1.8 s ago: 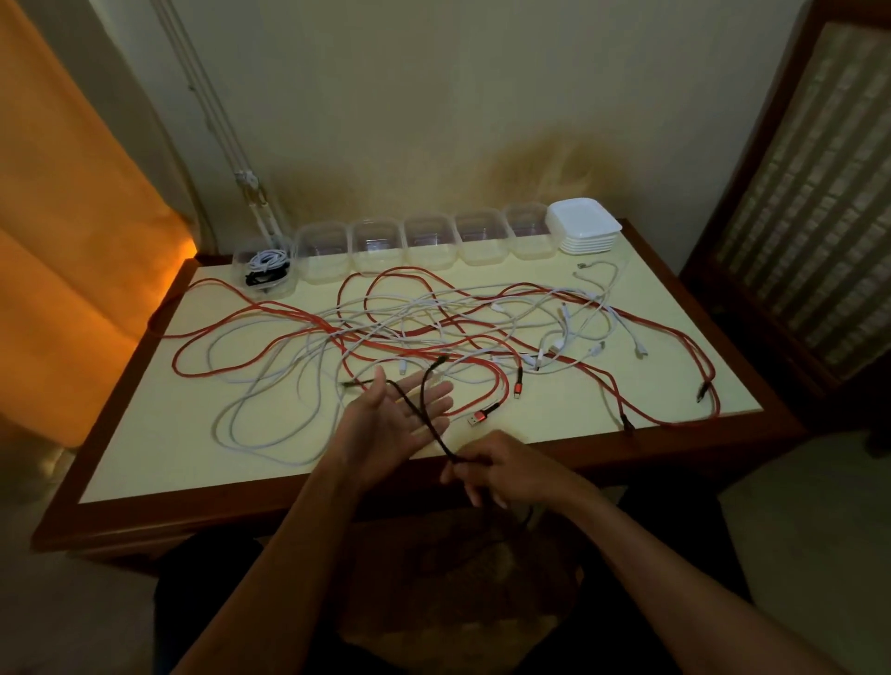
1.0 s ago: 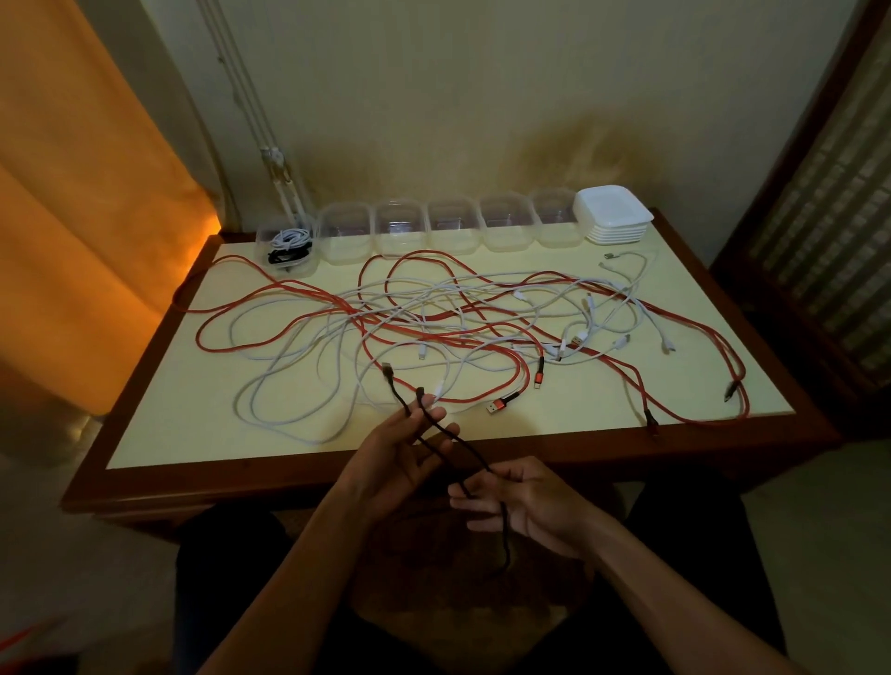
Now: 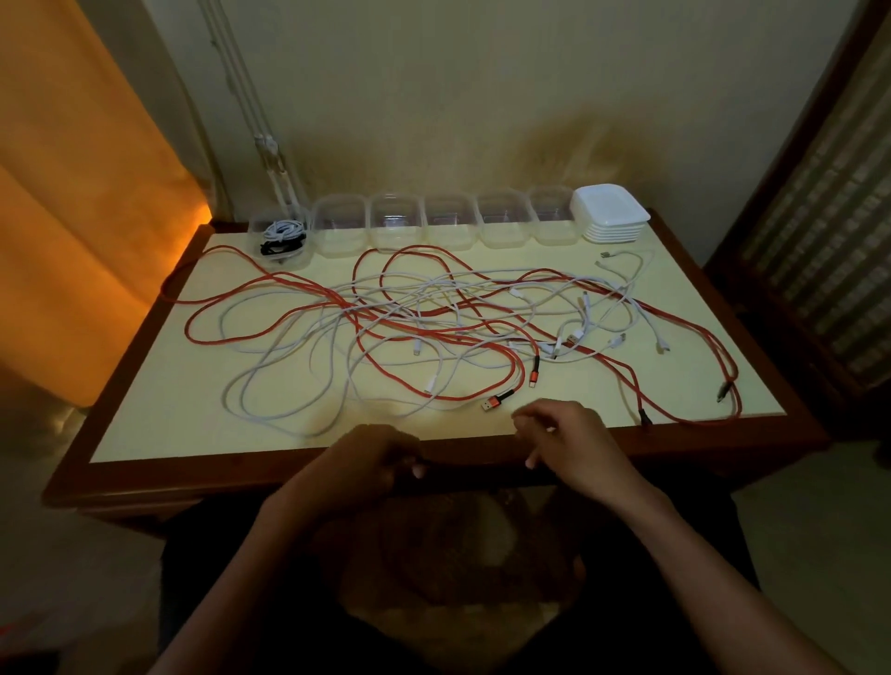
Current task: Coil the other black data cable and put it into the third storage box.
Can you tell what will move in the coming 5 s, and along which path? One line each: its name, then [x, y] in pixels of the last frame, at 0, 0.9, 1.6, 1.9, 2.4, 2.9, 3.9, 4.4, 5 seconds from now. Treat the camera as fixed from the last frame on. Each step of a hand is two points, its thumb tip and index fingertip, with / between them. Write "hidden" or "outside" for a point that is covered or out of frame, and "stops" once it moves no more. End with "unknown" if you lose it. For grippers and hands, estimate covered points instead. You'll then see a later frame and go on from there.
black data cable: [466, 440] [459, 482] [454, 480] [466, 470] [426, 463] [463, 450] [441, 447] [455, 446] [462, 442]
left hand: [409, 459]/[427, 465] [462, 473]/[481, 467] [447, 471]/[457, 473] [464, 477]/[484, 480] [404, 404]/[403, 386] [458, 460]/[479, 466] [393, 405]/[448, 425] [465, 452]/[468, 474] [469, 454]/[479, 470]
right hand: [515, 415]/[505, 417] [454, 486]/[445, 474] [468, 467]/[453, 460] [484, 448]/[468, 443] [455, 497]/[441, 505] [483, 425]/[477, 444] [454, 477]/[439, 488] [464, 428]/[466, 458] [473, 409]/[466, 426]

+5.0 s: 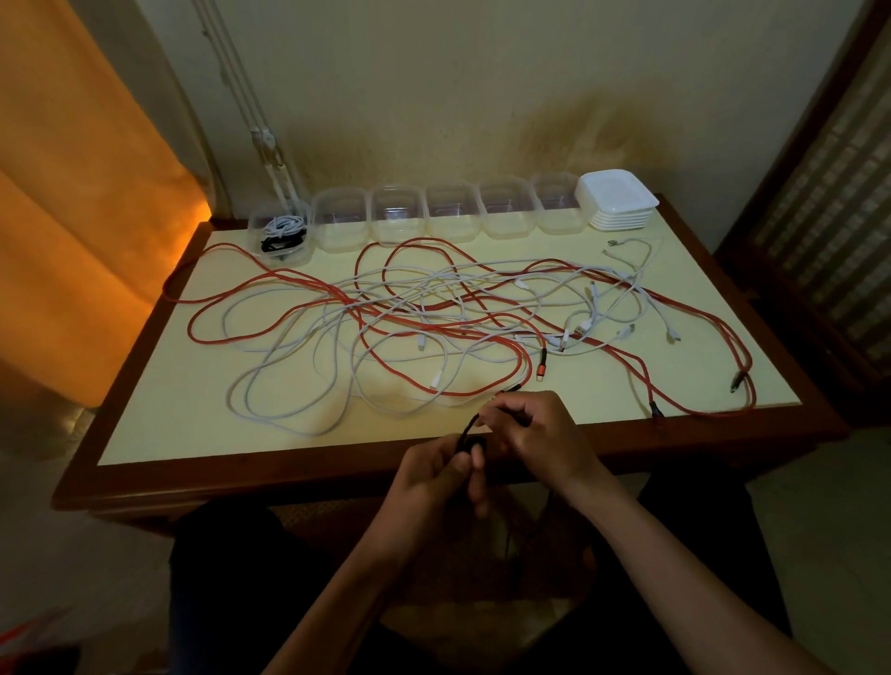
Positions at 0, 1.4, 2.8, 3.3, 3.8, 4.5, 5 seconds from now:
black data cable: [469, 441] [465, 440] [431, 421] [489, 466] [455, 470] stops
left hand: [477, 454]/[487, 470] [462, 445]/[469, 464] [409, 387]/[447, 391] [478, 469]/[489, 498] [438, 436]/[431, 472] [440, 439]/[448, 473] [436, 436]/[451, 475]
right hand: [480, 407]/[473, 425] [471, 402]/[466, 426] [459, 486]/[446, 509] [500, 428]/[491, 460] [466, 466]/[452, 464] [455, 455]/[457, 481] [469, 453]/[462, 459]

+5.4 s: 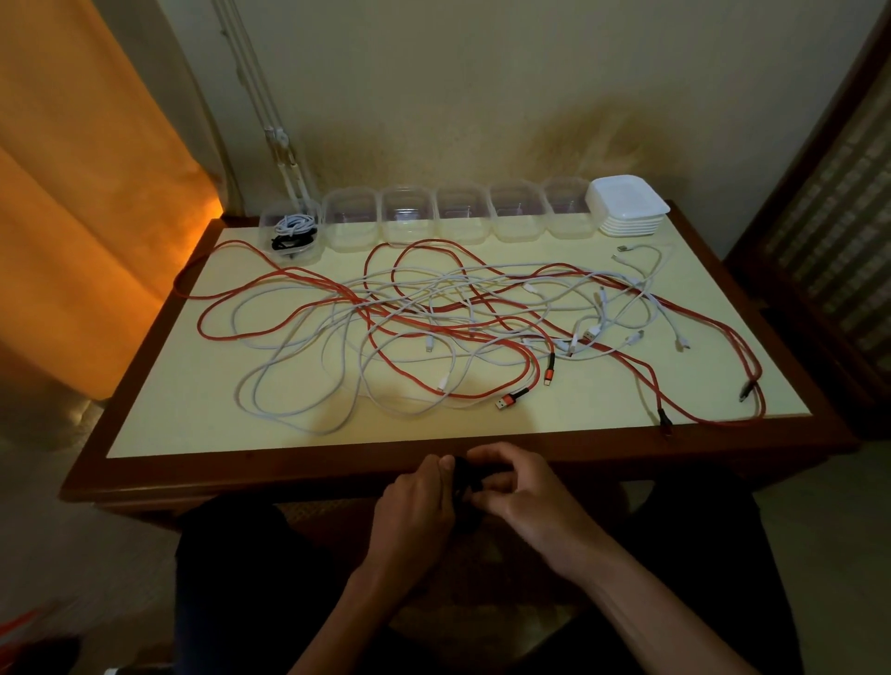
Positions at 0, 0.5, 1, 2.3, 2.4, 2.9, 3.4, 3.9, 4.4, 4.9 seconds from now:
black data cable: [464, 490] [460, 484] [464, 485] [441, 455] [440, 456] [456, 456] [468, 461] [467, 459] [473, 468] [514, 445]
left hand: [450, 458]/[454, 486] [447, 456]/[457, 481] [448, 456]/[459, 485] [413, 419]/[426, 447] [412, 416]/[426, 449] [433, 414]/[444, 449] [457, 427]/[458, 459] [451, 422]/[460, 459] [467, 431]/[465, 469] [405, 415]/[431, 419]
right hand: [465, 493]/[462, 459] [455, 494]/[462, 463] [459, 491]/[473, 451] [451, 488]/[444, 474] [465, 476]/[461, 457] [478, 455]/[452, 447] [470, 485]/[458, 475] [472, 469]/[455, 459] [482, 452]/[473, 456] [539, 434]/[520, 435]

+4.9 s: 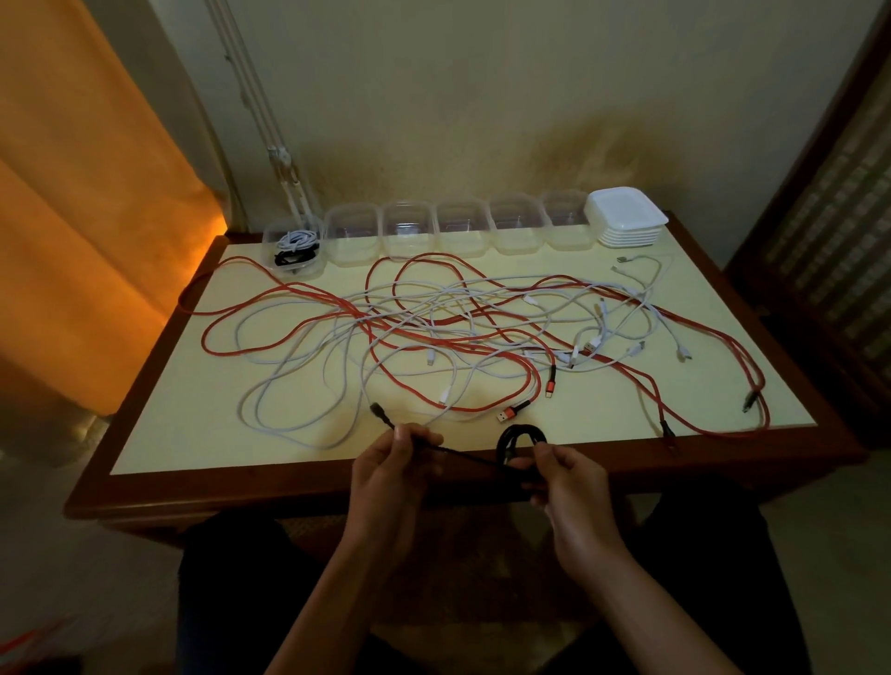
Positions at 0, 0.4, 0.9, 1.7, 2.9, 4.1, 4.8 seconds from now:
black data cable: [515, 459] [489, 466] [469, 491] [469, 487] [459, 488] [441, 426] [379, 249]
left hand: [405, 430]/[432, 434] [442, 470]/[471, 468] [440, 453]/[472, 453] [459, 469]/[453, 437] [450, 470]/[456, 463] [432, 405]/[438, 399] [351, 311]/[336, 292]
right hand: [540, 447]/[521, 449] [515, 448]/[498, 455] [484, 470]/[481, 468] [503, 465]/[492, 446] [483, 476]/[469, 480] [445, 414]/[441, 402] [390, 233]/[385, 234]

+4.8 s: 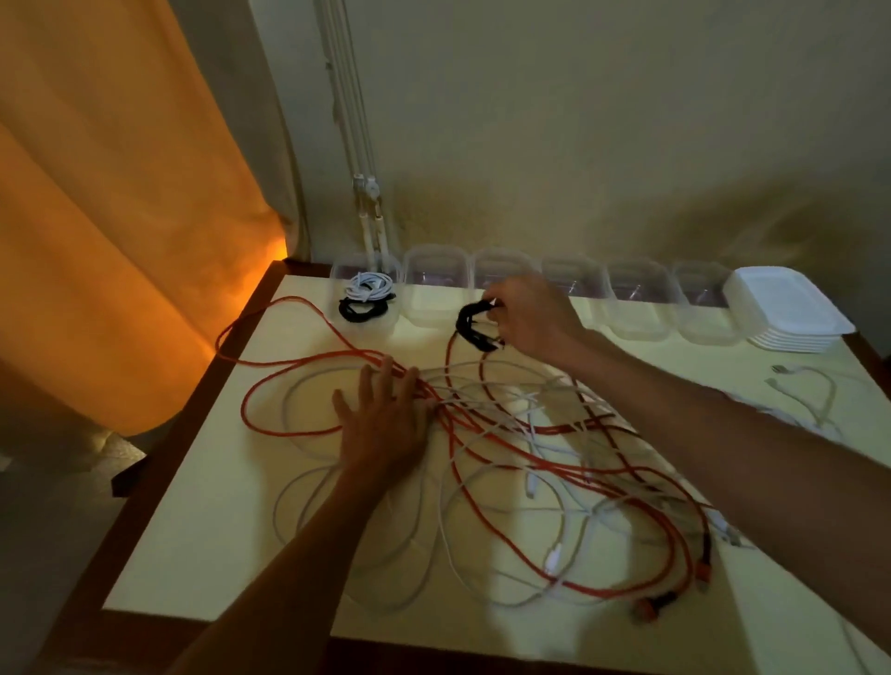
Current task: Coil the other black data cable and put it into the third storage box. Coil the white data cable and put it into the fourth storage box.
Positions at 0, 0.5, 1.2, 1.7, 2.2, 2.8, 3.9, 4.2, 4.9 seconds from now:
black data cable: [477, 326] [428, 295] [433, 305] stops
white data cable: hidden hidden hidden [523, 440] [824, 323] [750, 663] [673, 540] [675, 516] [767, 610]
left hand: [430, 399]/[412, 365] [430, 399]/[410, 367] [380, 386]/[389, 388] [470, 443]/[482, 435] [503, 435]/[514, 456] [656, 641]/[692, 612] [633, 435]/[612, 437] [663, 400]/[668, 413] outside
right hand: [496, 308]/[487, 306] [438, 281]/[426, 279] [492, 417]/[492, 416] [550, 459]/[543, 401] [861, 365]/[821, 357] [761, 611]/[752, 582] [675, 547]/[669, 553] [739, 497]/[721, 516] [826, 420]/[811, 412]

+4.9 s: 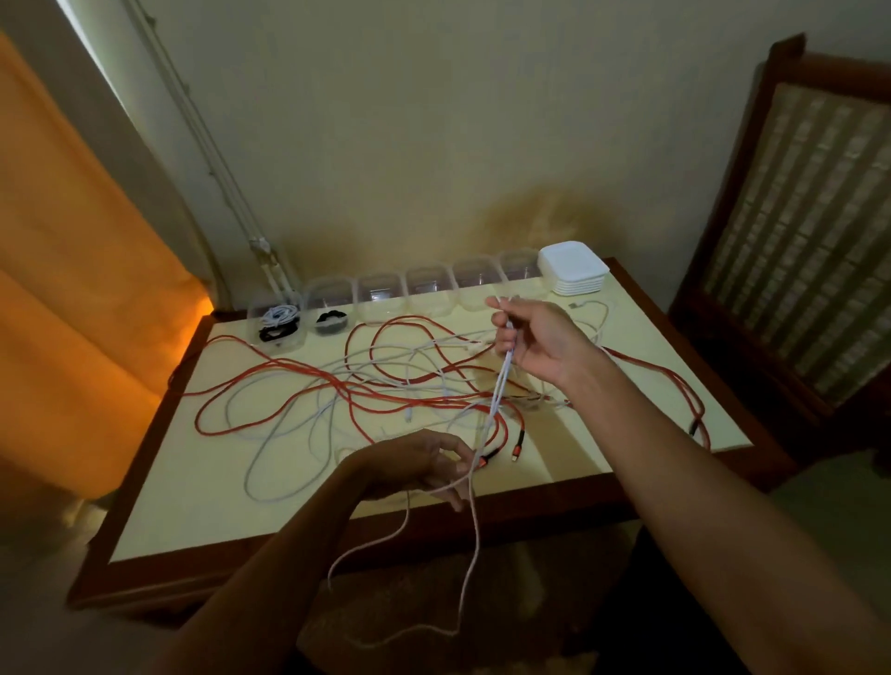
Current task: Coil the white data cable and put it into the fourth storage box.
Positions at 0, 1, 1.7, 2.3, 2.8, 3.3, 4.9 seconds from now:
white data cable: [493, 411] [498, 460] [510, 484] [495, 461] [549, 460] [536, 461] [643, 444]
left hand: [461, 472]/[472, 470] [374, 452]/[371, 440] [291, 494]/[337, 472] [251, 493]/[264, 477] [327, 457]/[346, 455] [323, 507]/[304, 493] [309, 405]/[308, 396]
right hand: [495, 307]/[489, 305] [461, 387]/[443, 412] [498, 382]/[529, 413] [542, 346]/[546, 381] [555, 364]/[592, 388] [564, 356]/[562, 379] [593, 359]/[609, 384]

